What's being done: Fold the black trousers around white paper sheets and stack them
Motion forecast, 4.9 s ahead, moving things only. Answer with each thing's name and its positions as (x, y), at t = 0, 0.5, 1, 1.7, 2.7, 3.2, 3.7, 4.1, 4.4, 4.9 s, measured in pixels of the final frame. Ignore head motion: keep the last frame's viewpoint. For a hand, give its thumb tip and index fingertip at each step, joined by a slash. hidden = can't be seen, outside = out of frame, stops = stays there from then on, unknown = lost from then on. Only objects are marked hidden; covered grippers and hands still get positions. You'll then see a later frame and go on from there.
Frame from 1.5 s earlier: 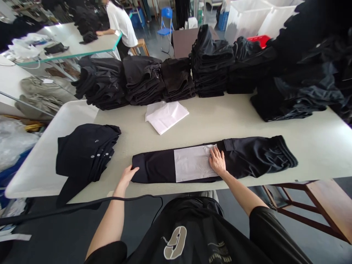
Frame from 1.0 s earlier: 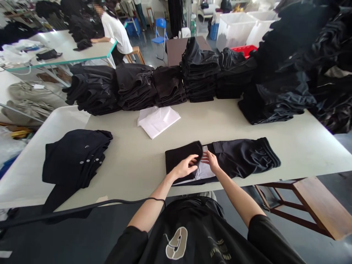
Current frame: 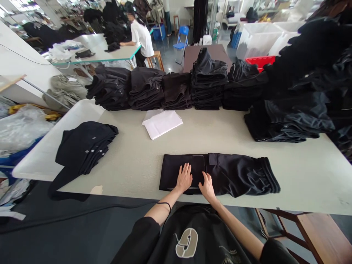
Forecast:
black cargo trousers: (219, 174) (212, 174) (216, 176) (187, 172) (186, 169) (191, 174) (195, 175) (193, 174) (189, 176) (189, 177)
left hand: (191, 175)/(193, 165) (198, 175)/(200, 165) (201, 177)/(202, 168) (162, 169)/(167, 172) (165, 179)/(166, 180) (204, 152)/(198, 153) (205, 153)/(201, 150) (204, 170)/(205, 160) (199, 185)/(203, 176) (172, 177)/(164, 172)
right hand: (201, 182)/(202, 171) (272, 174)/(268, 171) (267, 172)/(265, 175) (197, 172)/(192, 166) (215, 180)/(212, 171) (215, 183)/(215, 177) (224, 187)/(221, 180) (227, 184)/(222, 178) (202, 165)/(198, 159) (201, 167)/(198, 158)

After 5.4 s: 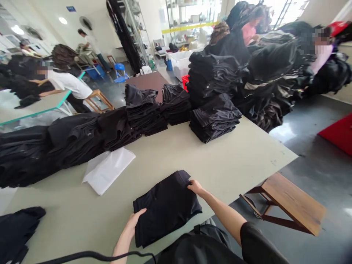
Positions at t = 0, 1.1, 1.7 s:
black cargo trousers: (167, 207) (177, 192) (217, 106)
left hand: (145, 207)/(145, 209) (156, 187)/(157, 190) (198, 110)/(195, 109)
right hand: (187, 187)/(187, 186) (200, 186)/(199, 182) (249, 96)/(249, 97)

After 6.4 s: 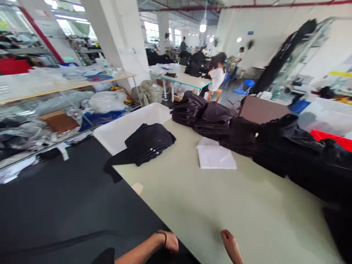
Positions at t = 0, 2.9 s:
black cargo trousers: (147, 141) (241, 234)
left hand: (177, 244)/(174, 249) (237, 241)/(244, 244)
right hand: (220, 233)/(220, 237) (277, 247)/(276, 247)

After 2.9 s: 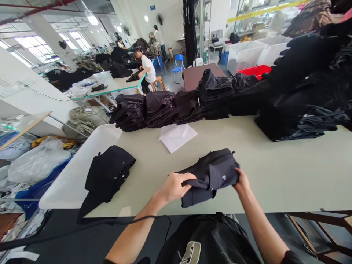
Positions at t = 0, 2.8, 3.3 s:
black cargo trousers: (210, 176) (248, 184) (244, 180)
left hand: (192, 185)/(198, 182) (192, 183)/(192, 180) (234, 151)/(232, 152)
right hand: (232, 165)/(232, 166) (302, 167)/(302, 166) (288, 165)/(288, 167)

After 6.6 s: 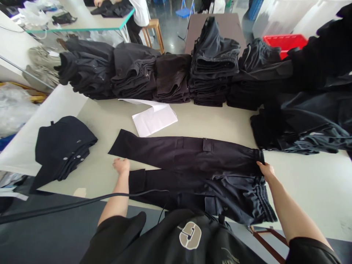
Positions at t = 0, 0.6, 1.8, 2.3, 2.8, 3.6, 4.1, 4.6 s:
black cargo trousers: (203, 176) (198, 173) (197, 176) (197, 176) (197, 177) (205, 187) (197, 175) (196, 173)
right hand: (256, 163)/(257, 164) (260, 177)/(261, 181) (266, 188)/(264, 187) (267, 189)/(266, 189) (267, 223)/(265, 215) (308, 250)/(304, 240) (281, 195)/(276, 191) (260, 190)/(277, 190)

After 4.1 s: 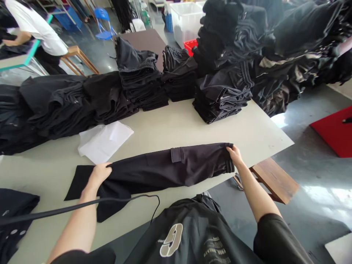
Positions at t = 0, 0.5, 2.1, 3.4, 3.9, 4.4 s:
black cargo trousers: (165, 169) (167, 168) (162, 184) (163, 184) (157, 188) (158, 190)
left hand: (108, 170)/(113, 168) (129, 166)/(130, 166) (64, 218)/(65, 217) unknown
right hand: (227, 148)/(225, 147) (218, 153)/(227, 147) (180, 169)/(180, 159) (198, 188)/(195, 183) (193, 187)/(192, 182) (207, 190)/(209, 183)

